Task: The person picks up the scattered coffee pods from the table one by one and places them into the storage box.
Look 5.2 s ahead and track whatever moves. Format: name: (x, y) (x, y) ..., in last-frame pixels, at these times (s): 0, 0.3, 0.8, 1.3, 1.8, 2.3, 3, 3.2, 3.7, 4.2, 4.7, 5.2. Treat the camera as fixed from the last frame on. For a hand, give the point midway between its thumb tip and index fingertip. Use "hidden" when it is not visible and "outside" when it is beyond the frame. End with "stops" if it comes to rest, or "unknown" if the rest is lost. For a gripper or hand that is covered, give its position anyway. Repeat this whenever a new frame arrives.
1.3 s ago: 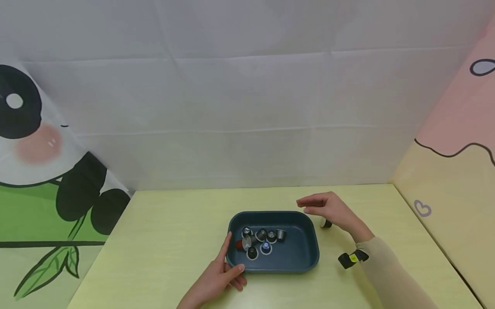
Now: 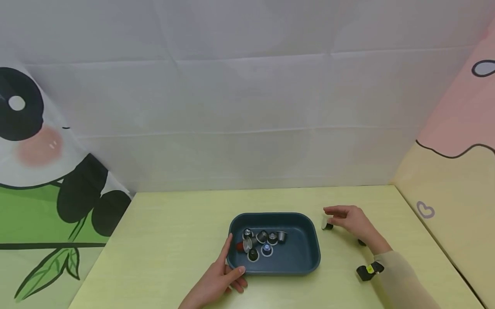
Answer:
black coffee pod with silver lid: (327, 224) (327, 223) (327, 225) (327, 224) (328, 219) (327, 213) (321, 216) (320, 217) (309, 221) (299, 216) (285, 207) (276, 202)
right hand: (318, 214) (317, 219) (316, 223) (315, 223) (318, 218) (317, 213) (311, 215) (309, 216) (300, 220) (290, 215) (277, 206) (267, 201)

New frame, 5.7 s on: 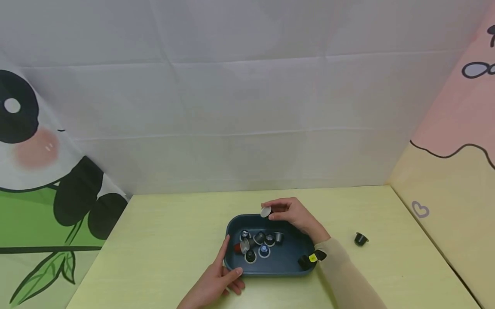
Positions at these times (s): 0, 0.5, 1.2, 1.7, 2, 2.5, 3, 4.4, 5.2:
black coffee pod with silver lid: (267, 211) (264, 227) (264, 230) (267, 232) stops
right hand: (259, 211) (256, 225) (257, 229) (255, 228) (255, 225) (257, 215) (282, 209) (354, 233) (348, 241)

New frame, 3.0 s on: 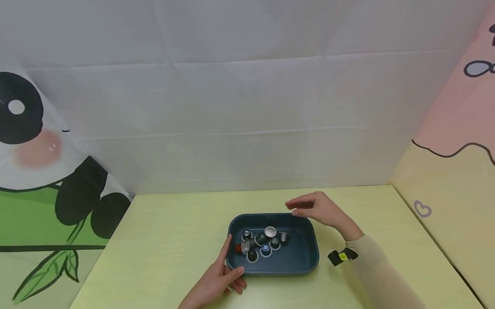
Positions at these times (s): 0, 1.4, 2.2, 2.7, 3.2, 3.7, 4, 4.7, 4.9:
dark green-black coffee pod: (362, 239) (362, 239) (361, 241) (360, 239) (363, 238) (361, 233) (356, 231) (333, 236) (326, 234)
right hand: (283, 208) (355, 232) (350, 241) (350, 240) (352, 239) (351, 233) (347, 232) (324, 236) (317, 235)

